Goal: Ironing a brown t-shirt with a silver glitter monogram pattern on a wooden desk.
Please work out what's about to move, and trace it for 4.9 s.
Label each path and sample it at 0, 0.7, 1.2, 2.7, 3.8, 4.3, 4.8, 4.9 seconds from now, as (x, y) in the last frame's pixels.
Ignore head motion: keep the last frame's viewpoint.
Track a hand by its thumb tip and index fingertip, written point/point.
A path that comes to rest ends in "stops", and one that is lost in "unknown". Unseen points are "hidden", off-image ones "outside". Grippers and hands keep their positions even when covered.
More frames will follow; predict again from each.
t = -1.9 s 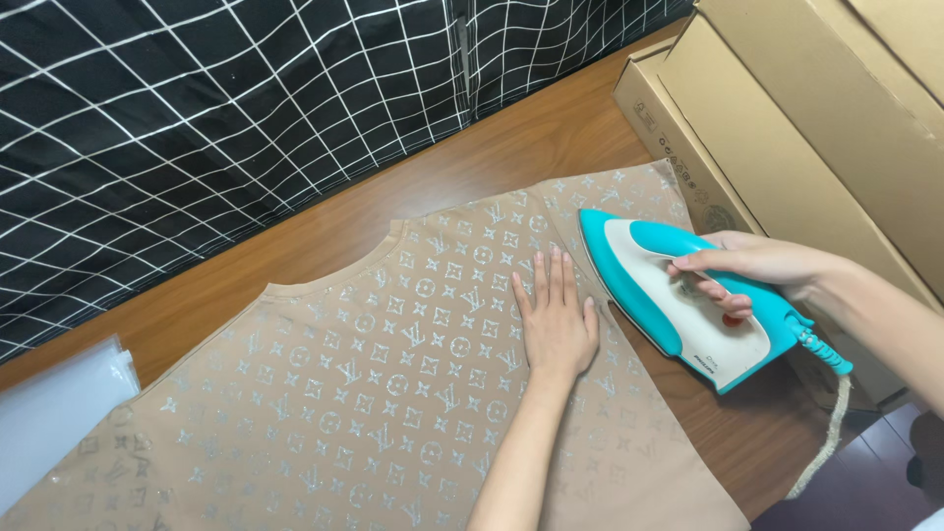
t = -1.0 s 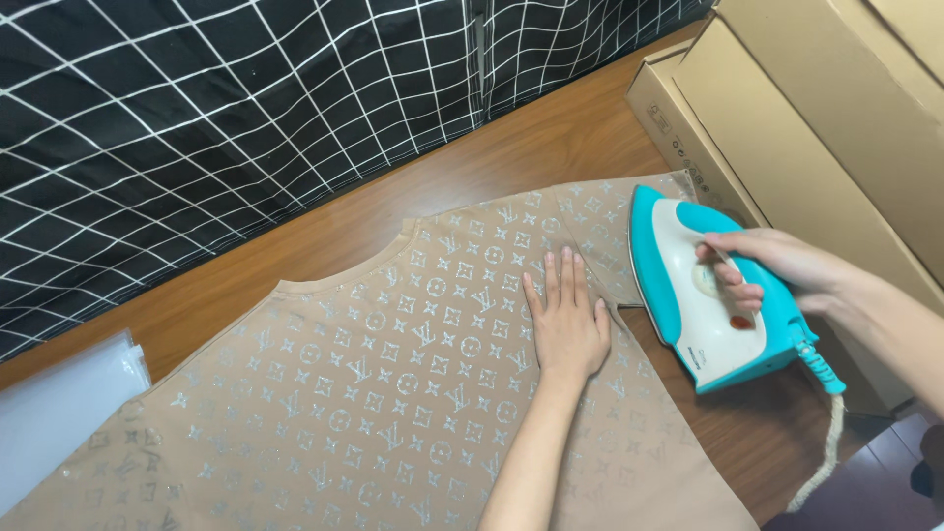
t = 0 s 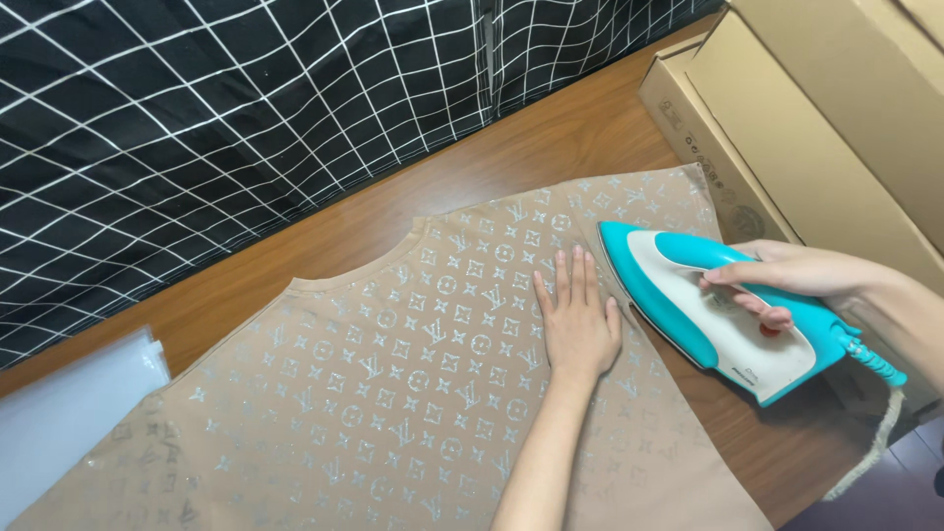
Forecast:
teal and white iron: (723, 310) (704, 307) (611, 369) outside outside outside outside outside
left hand: (613, 300)/(588, 254) (510, 328)/(473, 290) (388, 420)/(355, 389) (339, 447)/(322, 408) outside outside/(35, 528) outside outside
right hand: (702, 276)/(710, 293) (689, 264)/(691, 277) (585, 334)/(592, 343) outside outside outside outside outside

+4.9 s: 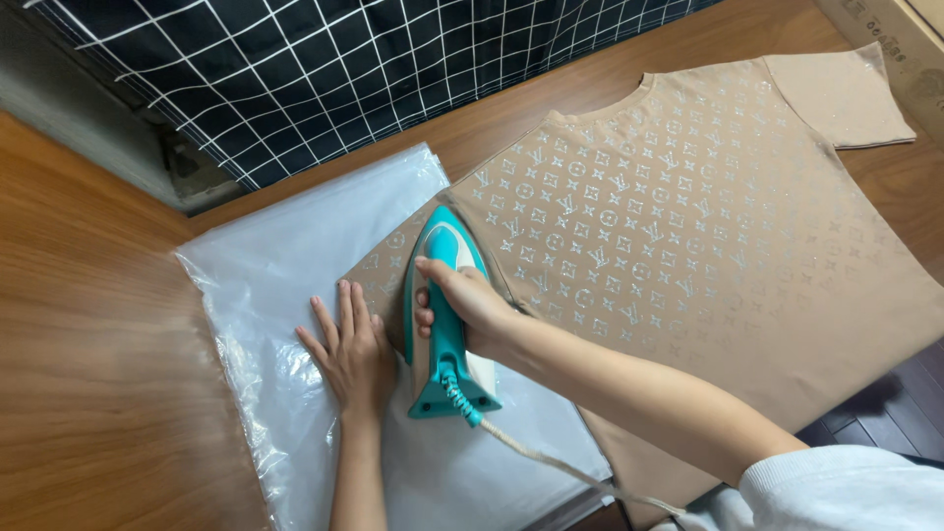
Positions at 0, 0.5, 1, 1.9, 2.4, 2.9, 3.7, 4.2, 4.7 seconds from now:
teal and white iron: (447, 314) (458, 309) (447, 333) (450, 334) (461, 319) (461, 319) (449, 329) (445, 316) (520, 363)
left hand: (374, 321)/(355, 286) (374, 326)/(353, 285) (369, 334)/(343, 289) (369, 345)/(342, 289) (365, 347)/(340, 290) (365, 343)/(339, 290) (353, 338)/(340, 294) (352, 337)/(338, 293) (364, 302)/(342, 284)
right hand: (411, 263)/(419, 282) (420, 261)/(430, 275) (409, 322)/(418, 330) (406, 317)/(414, 327) (417, 281)/(426, 292) (420, 274)/(430, 291) (405, 306)/(420, 323) (405, 272)/(418, 287) (505, 335)/(515, 356)

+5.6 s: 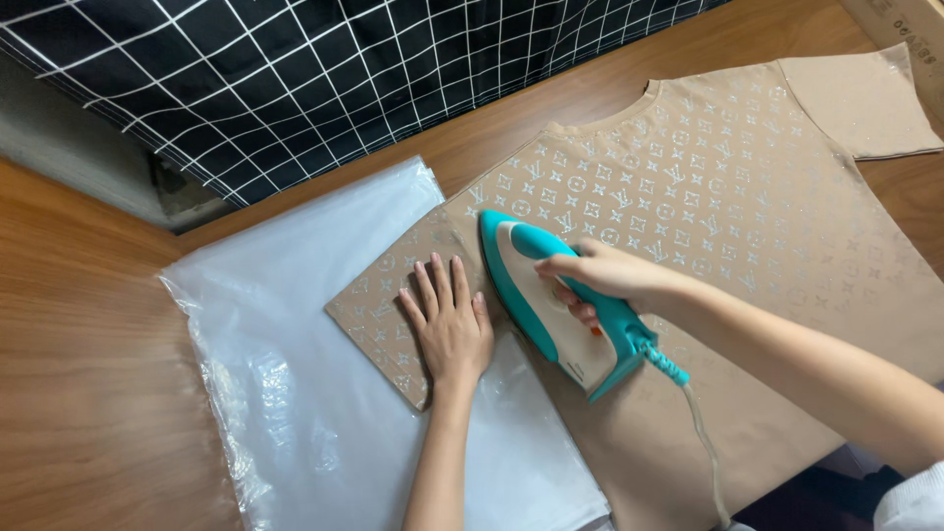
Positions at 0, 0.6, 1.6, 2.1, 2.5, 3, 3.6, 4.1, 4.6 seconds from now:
teal and white iron: (563, 302) (610, 337) (655, 331) (733, 436) (731, 409) (717, 333) (792, 424) (751, 272) (834, 352)
left hand: (478, 296)/(456, 260) (477, 297)/(456, 261) (479, 335)/(458, 298) (483, 330)/(458, 291) (564, 312)/(560, 280) (587, 309)/(574, 277) (592, 324)/(564, 289) stops
right hand: (531, 271)/(564, 294) (582, 325)/(609, 337) (641, 322)/(665, 326) (748, 463)/(759, 453) (775, 427)/(755, 404) (736, 340)/(706, 317) (846, 454)/(790, 427) (770, 266)/(740, 249) (881, 370)/(836, 348)

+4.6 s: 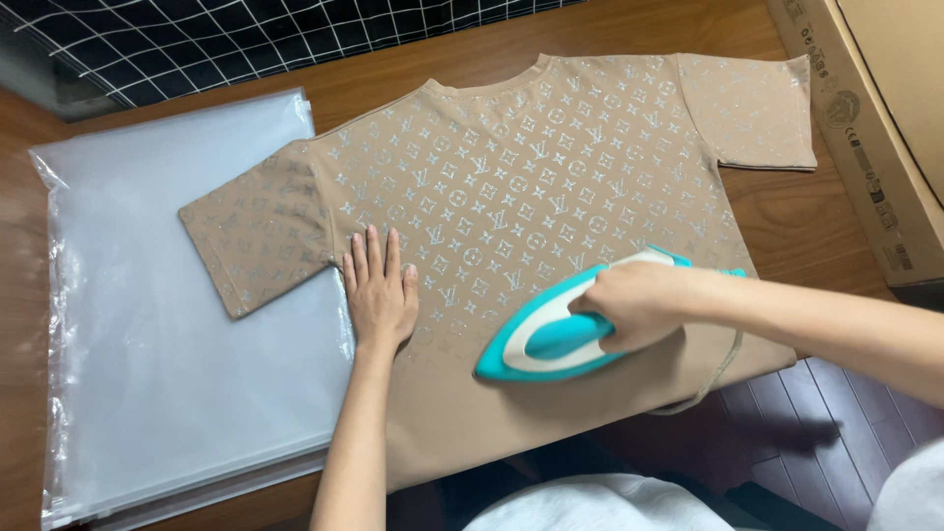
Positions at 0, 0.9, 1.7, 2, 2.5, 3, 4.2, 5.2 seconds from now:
teal and white iron: (583, 320) (617, 249) (677, 237) (682, 233) (744, 343) (713, 226) (656, 193) (522, 217)
left hand: (410, 267)/(393, 233) (441, 255)/(421, 221) (520, 235)/(511, 206) (528, 236)/(514, 205) (531, 234)/(513, 199) (531, 236)/(516, 203) (519, 230)/(504, 197) (348, 207)/(335, 183)
right hand: (607, 340)/(593, 319) (635, 248)/(625, 235) (702, 238)/(692, 225) (703, 230)/(699, 222) (794, 369)/(776, 356) (737, 224)/(734, 216) (643, 155)/(649, 172) (507, 179)/(511, 189)

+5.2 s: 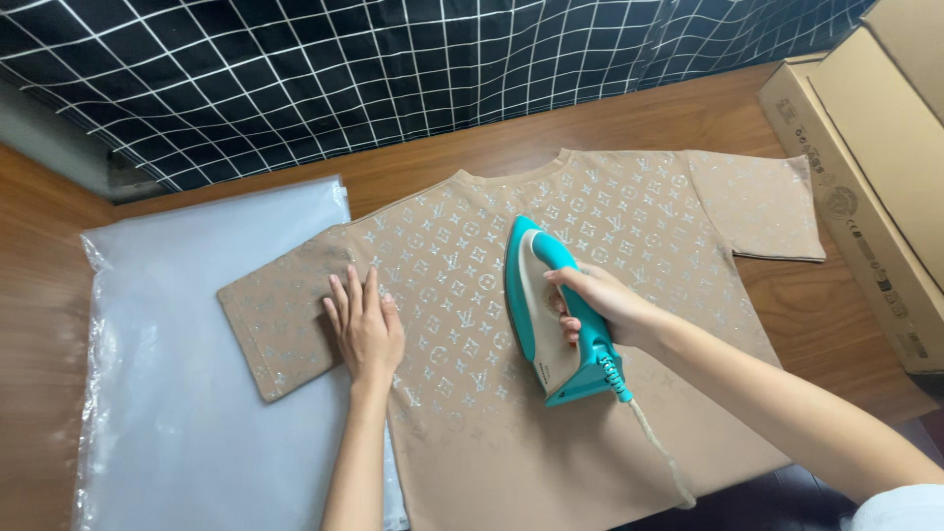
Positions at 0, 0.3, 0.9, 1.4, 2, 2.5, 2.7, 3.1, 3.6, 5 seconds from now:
teal and white iron: (558, 314) (485, 285) (420, 288) (508, 264) (570, 246) (551, 307) (485, 349) (413, 390) (505, 421) (939, 284)
left hand: (385, 296)/(372, 271) (353, 311)/(342, 281) (352, 310)/(339, 281) (352, 311)/(339, 281) (350, 312)/(338, 283) (350, 311)/(338, 282) (335, 310)/(327, 286) (327, 310)/(321, 284) (405, 345)/(402, 314) (447, 374)/(422, 340)
right hand: (544, 279)/(545, 285) (471, 253)/(474, 259) (401, 268)/(410, 275) (503, 238)/(506, 248) (570, 203)/(574, 215) (552, 271)/(555, 281) (476, 322)/(482, 325) (388, 360)/(395, 366) (488, 398)/(493, 406) (937, 310)/(929, 325)

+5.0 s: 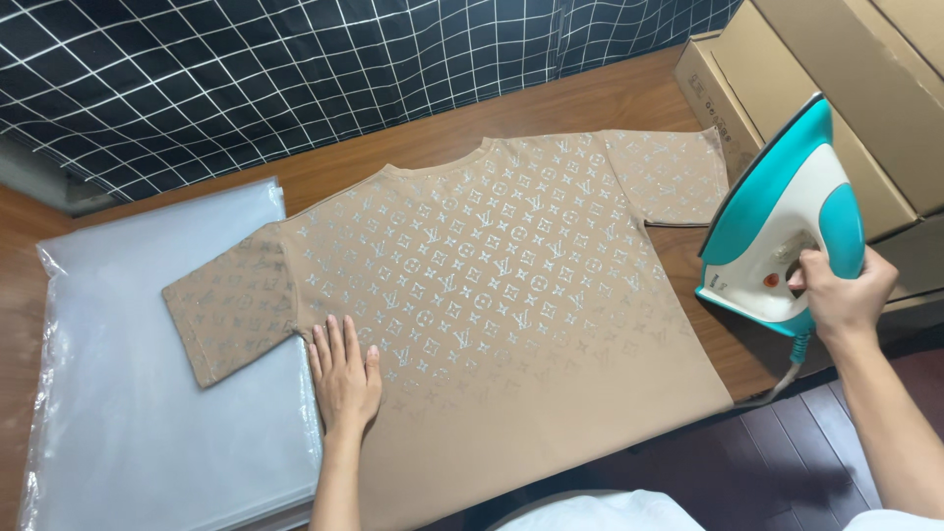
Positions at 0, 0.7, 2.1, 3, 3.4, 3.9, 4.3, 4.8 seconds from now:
teal and white iron: (785, 224) (806, 270) (748, 283) (748, 283) (748, 283) (748, 283) (838, 329) (830, 320)
brown t-shirt with silver monogram pattern: (487, 307) (487, 307) (492, 311) (476, 271) (483, 280) (480, 294) stops
left hand: (371, 351)/(346, 319) (316, 365)/(305, 350) (304, 336)/(303, 335) (309, 262)/(290, 270) (381, 295)/(355, 268) (380, 309)/(358, 278) (377, 336)/(358, 302) (368, 337)/(355, 305)
right hand: (808, 254)/(802, 269) (809, 293)/(863, 290) (658, 235)/(655, 235) (613, 182)/(631, 179) (550, 243)/(552, 211) (581, 223)/(584, 191) (925, 331)/(930, 323) (806, 339)/(832, 342)

